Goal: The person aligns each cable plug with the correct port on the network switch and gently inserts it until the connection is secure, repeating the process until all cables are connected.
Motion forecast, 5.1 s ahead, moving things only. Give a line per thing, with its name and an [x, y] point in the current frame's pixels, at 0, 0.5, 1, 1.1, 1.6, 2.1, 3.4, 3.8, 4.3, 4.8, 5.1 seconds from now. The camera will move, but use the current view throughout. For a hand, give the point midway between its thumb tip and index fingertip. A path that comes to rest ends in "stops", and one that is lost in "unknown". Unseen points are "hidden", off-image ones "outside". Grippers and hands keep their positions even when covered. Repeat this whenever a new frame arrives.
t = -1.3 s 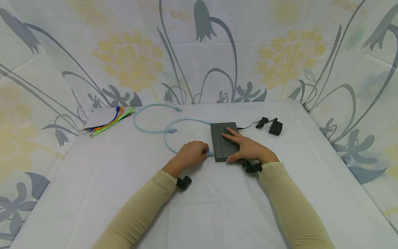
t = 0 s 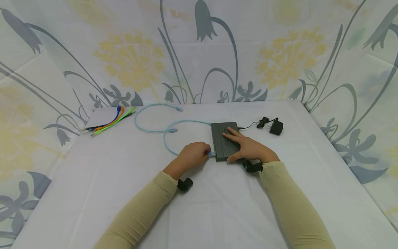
light blue ethernet cable: [164, 136] [165, 136] [165, 136] [165, 136] [165, 137] [165, 137] [165, 136] [178, 123] stops
left hand: [211, 154] [212, 154] [213, 154] [213, 154] [213, 154] [215, 154] [211, 156] [204, 152] [193, 144] [186, 139] [183, 137]

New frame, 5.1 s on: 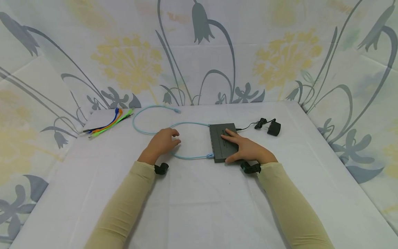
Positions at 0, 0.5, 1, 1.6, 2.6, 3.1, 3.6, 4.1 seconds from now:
left hand: [182, 139] [179, 135] [177, 133] stops

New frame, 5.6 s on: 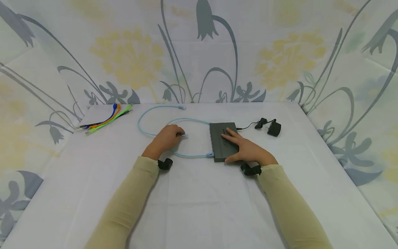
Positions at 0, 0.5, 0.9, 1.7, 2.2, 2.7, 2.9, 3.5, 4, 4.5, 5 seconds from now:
light blue ethernet cable: [139, 121] [139, 123] [139, 125] [144, 125] [148, 126] [149, 126] [150, 127] [153, 128] [155, 129] stops
left hand: [186, 136] [187, 136] [188, 137] [194, 140] [198, 143] [199, 144] [200, 145] [204, 148] [206, 148] stops

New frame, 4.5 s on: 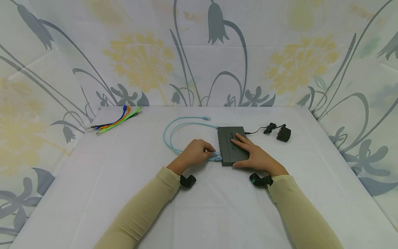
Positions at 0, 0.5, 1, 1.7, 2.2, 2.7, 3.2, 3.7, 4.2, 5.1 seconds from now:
light blue ethernet cable: [164, 131] [165, 132] [165, 132] [164, 134] [166, 133] [169, 133] [171, 133] stops

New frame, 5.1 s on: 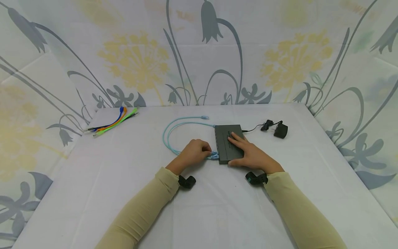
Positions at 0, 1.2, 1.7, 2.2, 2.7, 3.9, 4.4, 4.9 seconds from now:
left hand: [213, 153] [203, 141] [187, 135] [171, 132] [160, 126] [140, 117] [132, 116] [128, 118]

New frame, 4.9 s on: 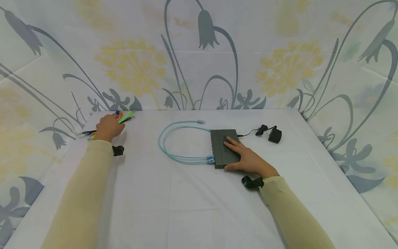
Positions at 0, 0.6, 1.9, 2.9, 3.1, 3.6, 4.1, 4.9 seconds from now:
short orange ethernet cable: [119, 116] [118, 119] [118, 122] [119, 123] [121, 123] [128, 127] [136, 131] [146, 138]
left hand: [124, 121] [122, 124] [117, 125] [122, 126] [125, 126] [132, 128] [139, 133] [149, 138]

